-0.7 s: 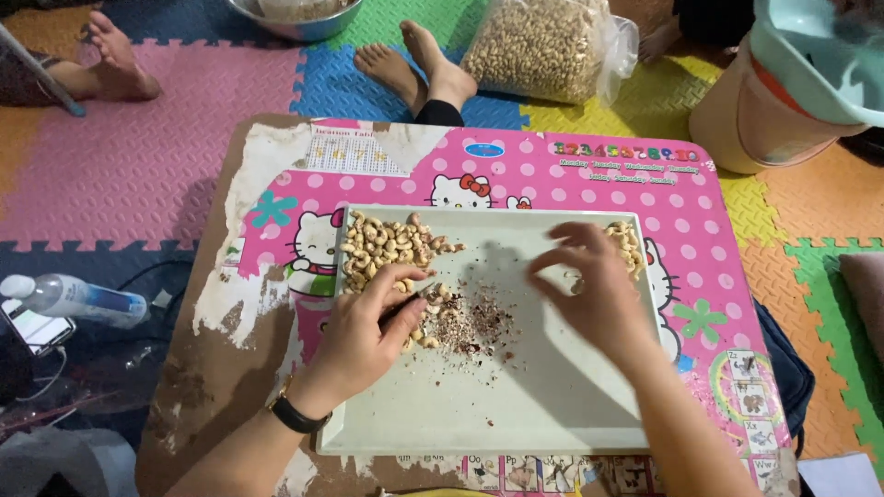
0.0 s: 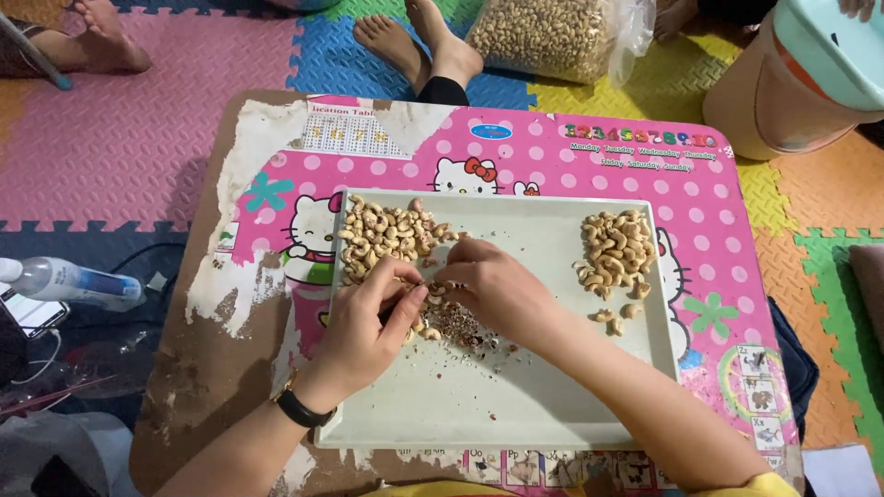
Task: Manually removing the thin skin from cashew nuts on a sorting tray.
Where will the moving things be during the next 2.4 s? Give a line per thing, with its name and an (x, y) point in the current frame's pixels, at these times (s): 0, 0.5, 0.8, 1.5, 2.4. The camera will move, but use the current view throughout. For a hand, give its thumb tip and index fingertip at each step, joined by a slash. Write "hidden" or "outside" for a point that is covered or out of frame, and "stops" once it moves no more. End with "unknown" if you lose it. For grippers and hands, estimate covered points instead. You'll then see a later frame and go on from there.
small dark peeling knife: (396, 301) (404, 297) (442, 301) stops
left hand: (421, 287)/(422, 285) (420, 292)/(438, 271) (436, 313)/(457, 271) (436, 312)/(461, 272) (440, 311)/(464, 281)
right hand: (448, 293)/(441, 283) (466, 292)/(455, 268) (478, 304)/(467, 281) (474, 308)/(468, 282) (463, 308)/(471, 274)

